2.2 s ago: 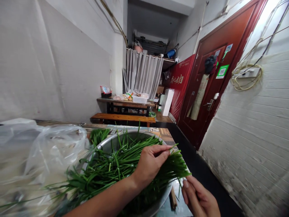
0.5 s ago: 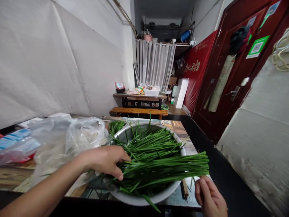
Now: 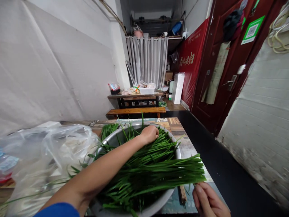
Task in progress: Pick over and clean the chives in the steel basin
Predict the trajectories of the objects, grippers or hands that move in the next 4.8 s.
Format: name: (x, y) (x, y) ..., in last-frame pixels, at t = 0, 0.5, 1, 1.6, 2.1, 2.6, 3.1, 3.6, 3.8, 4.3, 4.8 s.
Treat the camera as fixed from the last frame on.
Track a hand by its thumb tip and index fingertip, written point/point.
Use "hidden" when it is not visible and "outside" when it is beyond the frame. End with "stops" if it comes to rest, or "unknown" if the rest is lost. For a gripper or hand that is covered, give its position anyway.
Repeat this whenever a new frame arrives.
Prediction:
bunch of green chives on a bamboo skewer: (158, 175) (159, 174) (160, 173) (163, 169) (162, 169) (163, 168) (164, 169) (164, 169) (164, 170) (164, 170) (165, 172)
left hand: (158, 137)/(158, 137) (157, 138)/(155, 136) (158, 132)/(159, 133) (174, 143)/(176, 144) (176, 143)/(179, 141) (177, 144)/(179, 140) (179, 144)/(180, 141) (179, 145)/(179, 141) (178, 145)/(179, 142) (179, 145)/(179, 142) (178, 147)/(181, 144)

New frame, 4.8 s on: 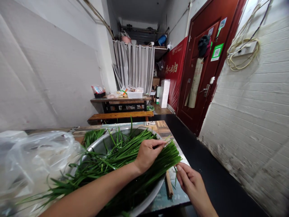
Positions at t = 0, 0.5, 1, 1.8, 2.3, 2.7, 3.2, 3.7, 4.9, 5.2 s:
bunch of green chives on a bamboo skewer: (154, 170) (149, 170) (150, 170) (150, 174) (150, 173) (149, 172) (147, 171) (149, 169) stops
left hand: (166, 145)/(168, 143) (156, 134)/(158, 135) (173, 152)/(174, 153) (153, 142)/(154, 140) (149, 143)/(148, 143) (149, 144)/(149, 145) (152, 141)/(151, 141) (162, 144)/(161, 146) (164, 147)/(164, 146) (162, 143)/(162, 142)
right hand: (177, 167)/(179, 178) (179, 173)/(178, 178) (179, 170)/(180, 180) (180, 179)/(182, 191) (180, 177)/(180, 189) (180, 174)/(181, 186) (179, 169)/(179, 180) (176, 163)/(179, 175) (174, 161)/(177, 172) (175, 162)/(179, 175)

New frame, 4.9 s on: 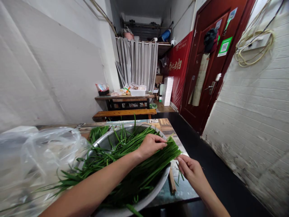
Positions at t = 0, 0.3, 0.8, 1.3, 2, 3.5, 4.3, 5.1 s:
left hand: (168, 144)/(168, 144) (165, 141)/(165, 139) (166, 141)/(166, 139) (166, 142)/(166, 140) (165, 143)/(168, 143) (165, 141)/(166, 141) (166, 140)/(166, 139) (159, 137)/(162, 135)

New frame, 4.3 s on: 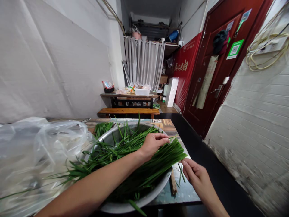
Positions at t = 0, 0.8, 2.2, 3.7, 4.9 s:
left hand: (171, 140)/(171, 139) (164, 137)/(167, 135) (151, 134)/(151, 135) (149, 134)/(152, 131) (169, 138)/(170, 136)
right hand: (182, 162)/(185, 174) (182, 162)/(183, 173) (183, 165)/(183, 176) (179, 159)/(178, 167) (179, 156)/(182, 166)

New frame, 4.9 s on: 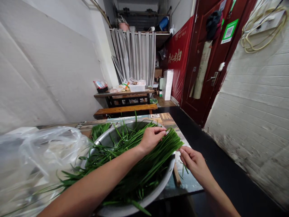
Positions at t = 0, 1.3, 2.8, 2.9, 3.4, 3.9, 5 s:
bunch of green chives on a bamboo skewer: (154, 158) (154, 162) (156, 161) (156, 161) (152, 158) (153, 158) (139, 155)
left hand: (167, 133)/(169, 131) (166, 134)/(169, 132) (153, 134)/(154, 134) (153, 132)/(154, 133) (168, 131)/(169, 132) (171, 135)/(171, 135) (139, 119)/(144, 120)
right hand: (180, 150)/(183, 160) (181, 152)/(184, 163) (184, 160)/(184, 167) (184, 159)/(183, 166) (182, 152)/(187, 164) (182, 152)/(185, 163) (173, 129)/(163, 127)

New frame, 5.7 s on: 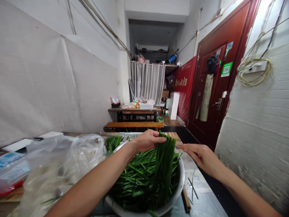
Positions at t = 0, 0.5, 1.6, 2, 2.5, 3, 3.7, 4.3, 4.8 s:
bunch of green chives on a bamboo skewer: (164, 164) (164, 166) (165, 163) (169, 171) (172, 174) (171, 170) (172, 169) (201, 166) (197, 163)
left hand: (166, 141)/(168, 141) (166, 140)/(168, 141) (167, 139)/(167, 140) (172, 156)/(177, 152) (177, 161)/(183, 159) (177, 153)/(182, 156) (175, 153)/(179, 157) (158, 145)/(159, 145) (162, 148)/(163, 148)
right hand: (185, 151)/(177, 148) (182, 151)/(174, 149) (184, 149)/(177, 149) (185, 160)/(179, 161) (187, 164)/(180, 165) (186, 159)/(182, 165) (184, 157)/(181, 164) (229, 171)/(229, 165) (219, 162)/(221, 172)

